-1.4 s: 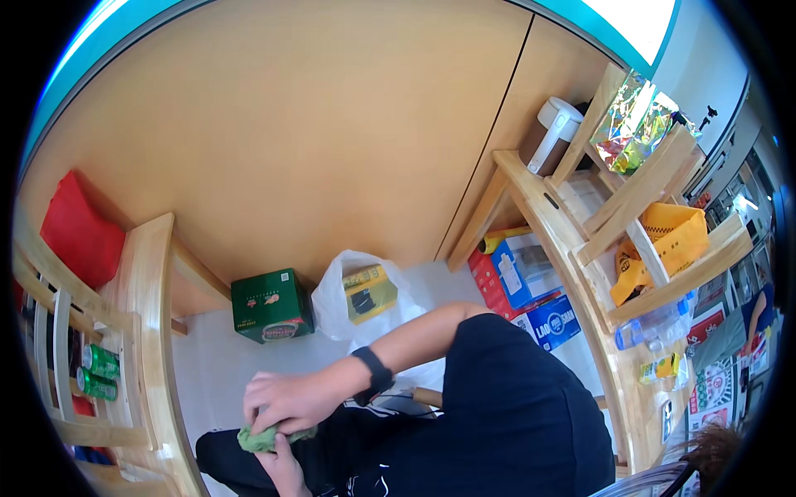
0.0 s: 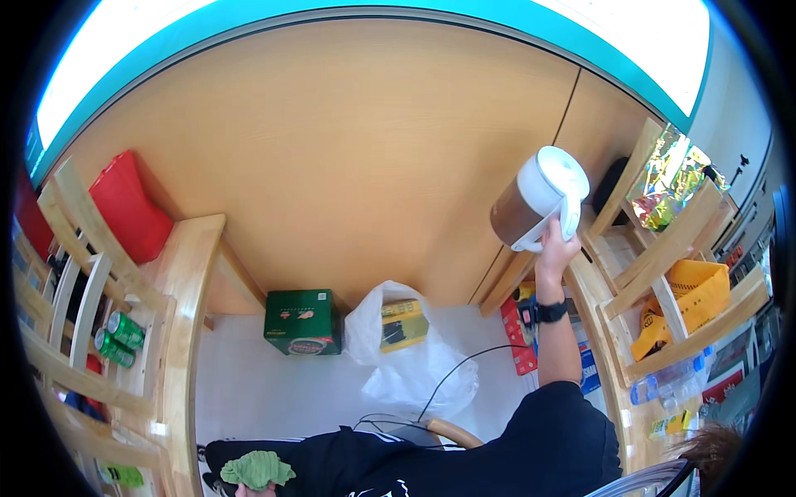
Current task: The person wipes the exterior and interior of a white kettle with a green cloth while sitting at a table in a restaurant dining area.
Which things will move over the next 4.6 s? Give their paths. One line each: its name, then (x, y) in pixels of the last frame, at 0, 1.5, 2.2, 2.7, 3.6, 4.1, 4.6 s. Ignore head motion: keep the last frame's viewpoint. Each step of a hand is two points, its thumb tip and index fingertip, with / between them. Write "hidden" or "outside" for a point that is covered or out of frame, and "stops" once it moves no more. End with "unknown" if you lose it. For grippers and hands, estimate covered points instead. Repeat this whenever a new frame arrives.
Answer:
white and brown kettle: (537, 199) outside outside outside outside outside outside
green cloth: (257, 470) hidden outside hidden outside outside outside
right hand: (553, 215)/(551, 217) (258, 494)/(246, 486) outside outside outside outside outside

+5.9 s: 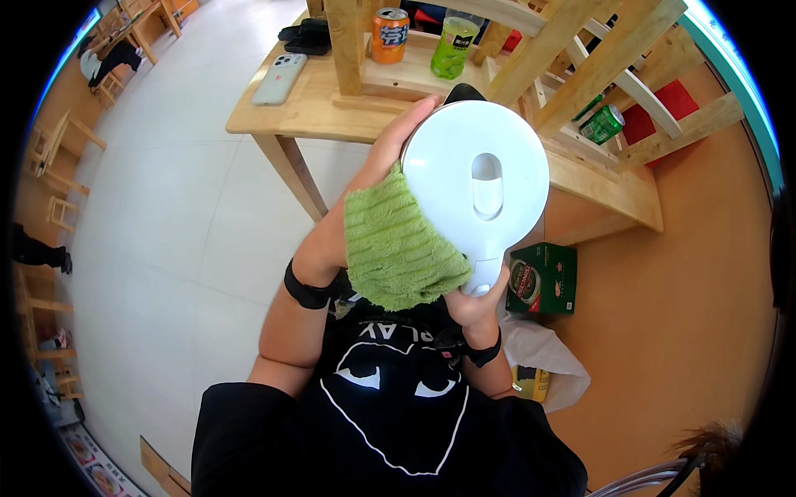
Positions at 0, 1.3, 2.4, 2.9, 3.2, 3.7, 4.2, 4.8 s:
white and brown kettle: (476, 181) (493, 179) (499, 184) (486, 177) (501, 185) (490, 190) (488, 193) (450, 192)
green cloth: (398, 246) (413, 208) (413, 174) (430, 224) (442, 186) (441, 194) (443, 191) (390, 226)
left hand: (449, 197)/(432, 99) (451, 173)/(439, 106) (440, 157)/(439, 108) (457, 181)/(448, 106) (460, 142)/(451, 116) (472, 171)/(471, 120) (463, 149)/(454, 110) (419, 179)/(410, 115)
right hand: (433, 280)/(458, 240) (440, 263)/(449, 260) (431, 268)/(439, 261) (432, 273)/(437, 259) (427, 266)/(433, 268) (425, 272)/(427, 262) (432, 272)/(435, 268) (431, 272)/(436, 270)

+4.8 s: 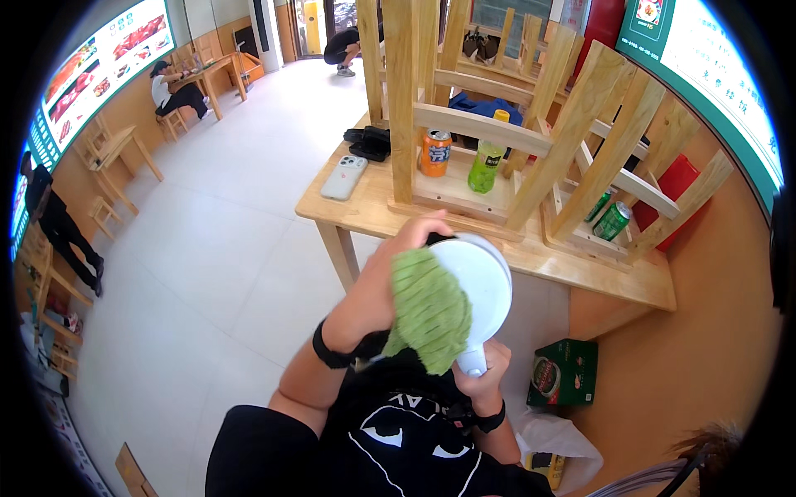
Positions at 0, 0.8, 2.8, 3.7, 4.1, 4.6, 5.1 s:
white and brown kettle: (475, 288) (456, 295) (454, 294) (466, 297) (479, 302) (503, 256) (475, 230)
green cloth: (428, 308) (389, 315) (384, 316) (391, 322) (411, 280) (450, 279) (474, 174)
left hand: (451, 276)/(448, 229) (431, 301)/(433, 232) (420, 296)/(433, 245) (434, 305)/(443, 245) (430, 254)/(430, 248) (464, 245)/(487, 209) (478, 138)/(477, 116)
right hand: (455, 352)/(459, 350) (465, 350)/(468, 344) (477, 338)/(482, 331) (477, 340)/(481, 331) (468, 344)/(473, 336) (492, 305)/(494, 300) (522, 247)/(517, 239)

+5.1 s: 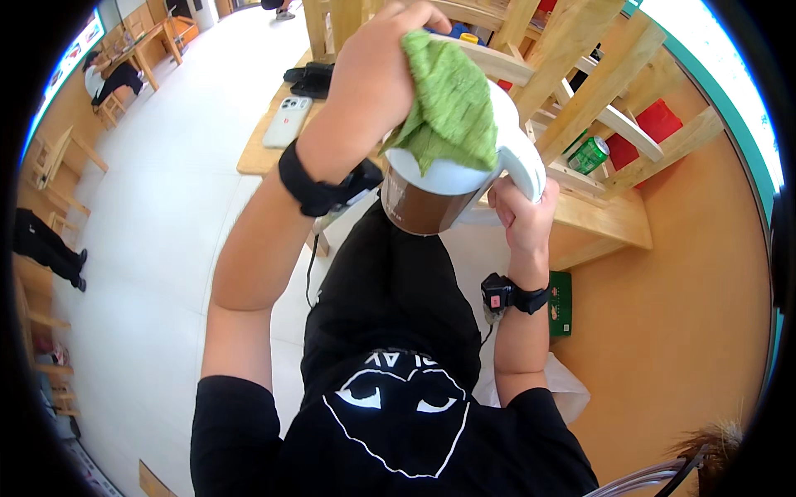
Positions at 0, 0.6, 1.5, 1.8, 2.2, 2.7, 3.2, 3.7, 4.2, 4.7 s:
white and brown kettle: (445, 168) (421, 171) (436, 129) (420, 146) (426, 192) (407, 215) (370, 255) (373, 251) (374, 249) (362, 244)
green cloth: (445, 103) (386, 222) (415, 171) (338, 219) (330, 254) (325, 273) (338, 298) (339, 292) stops
left hand: (450, 60)/(447, 36) (417, 181)/(389, 146) (453, 161)/(409, 92) (352, 175)/(317, 151) (325, 242)/(304, 220) (360, 272)/(345, 251) (376, 280)/(363, 259) stops
right hand: (502, 184)/(495, 176) (454, 246)/(458, 238) (458, 208)/(477, 210) (454, 220)/(471, 223) (485, 251)/(486, 243) (450, 259)/(447, 247) (416, 279)/(424, 266) (422, 256)/(429, 235) (491, 222)/(494, 214) (564, 185)/(573, 184)

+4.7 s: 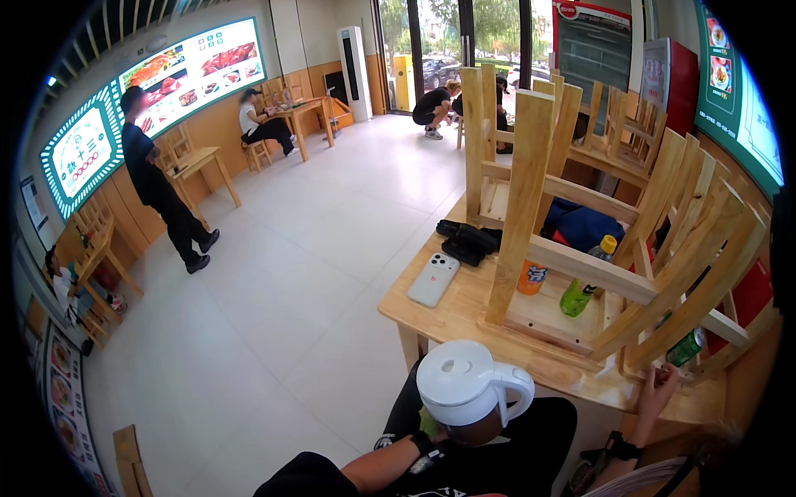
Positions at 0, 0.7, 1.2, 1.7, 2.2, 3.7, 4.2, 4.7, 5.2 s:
white and brown kettle: (464, 391) hidden hidden hidden (459, 425) (481, 415) (479, 416) (472, 414) (469, 418)
green cloth: (428, 421) hidden hidden hidden hidden hidden hidden hidden (436, 389)
wooden stool: (696, 317) (700, 317) (719, 329) (717, 335) (729, 339) (740, 329) (731, 341) stops
wooden stool: (581, 258) (581, 258) (581, 258) (581, 258) (581, 258) (581, 258) (585, 260) (615, 277) (633, 295)
right hand: (654, 367)/(662, 365) (657, 377)/(669, 371) (655, 381)/(673, 377) (654, 384)/(672, 380) (679, 389)/(692, 388) (680, 396)/(698, 393) (621, 302)/(643, 292) (655, 312)/(670, 305) (681, 327)/(697, 320)

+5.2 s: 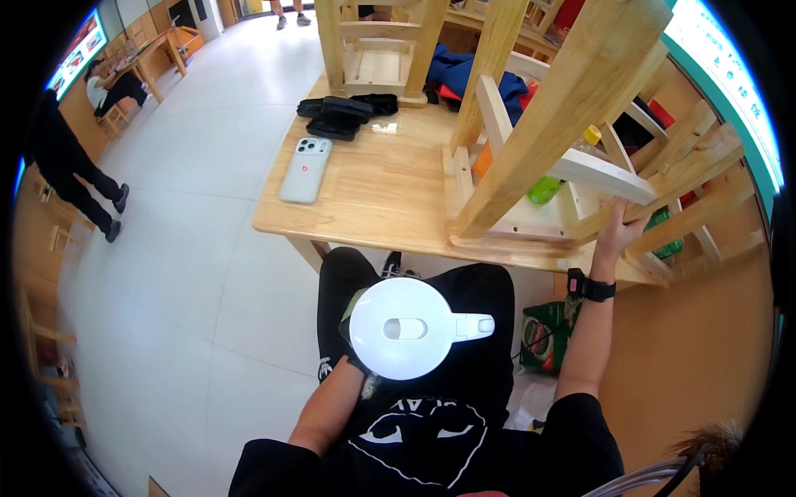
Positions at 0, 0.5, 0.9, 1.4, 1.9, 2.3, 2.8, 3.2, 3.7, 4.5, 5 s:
white and brown kettle: (402, 328) (393, 328) (390, 327) (394, 322) (377, 330) (376, 327) (379, 329) (385, 331) (452, 324) (501, 187) (489, 176)
green cloth: (352, 306) hidden hidden hidden hidden hidden hidden hidden (373, 320) (353, 309) (418, 304)
wooden stool: (560, 155) (576, 165) (587, 165) (568, 162) (580, 155) (596, 155) (602, 152) (615, 155) stops
left hand: (384, 297)/(418, 289) (384, 294)/(417, 287) (383, 294)/(414, 288) (380, 290)/(414, 284) (376, 299)/(409, 289) (381, 301)/(412, 290) (369, 301)/(404, 287) (373, 297)/(407, 288) (404, 317)/(404, 300) (402, 295)/(411, 311) (456, 314)/(448, 347)
right hand: (624, 195)/(641, 189) (623, 208)/(640, 209) (475, 252)/(485, 248) (446, 216)/(458, 205) (477, 195)/(487, 191) (500, 182)/(507, 181) (507, 182)/(513, 180) (527, 188)/(531, 184) (505, 350)/(502, 304) (544, 205)/(556, 197) (509, 286)/(556, 268)

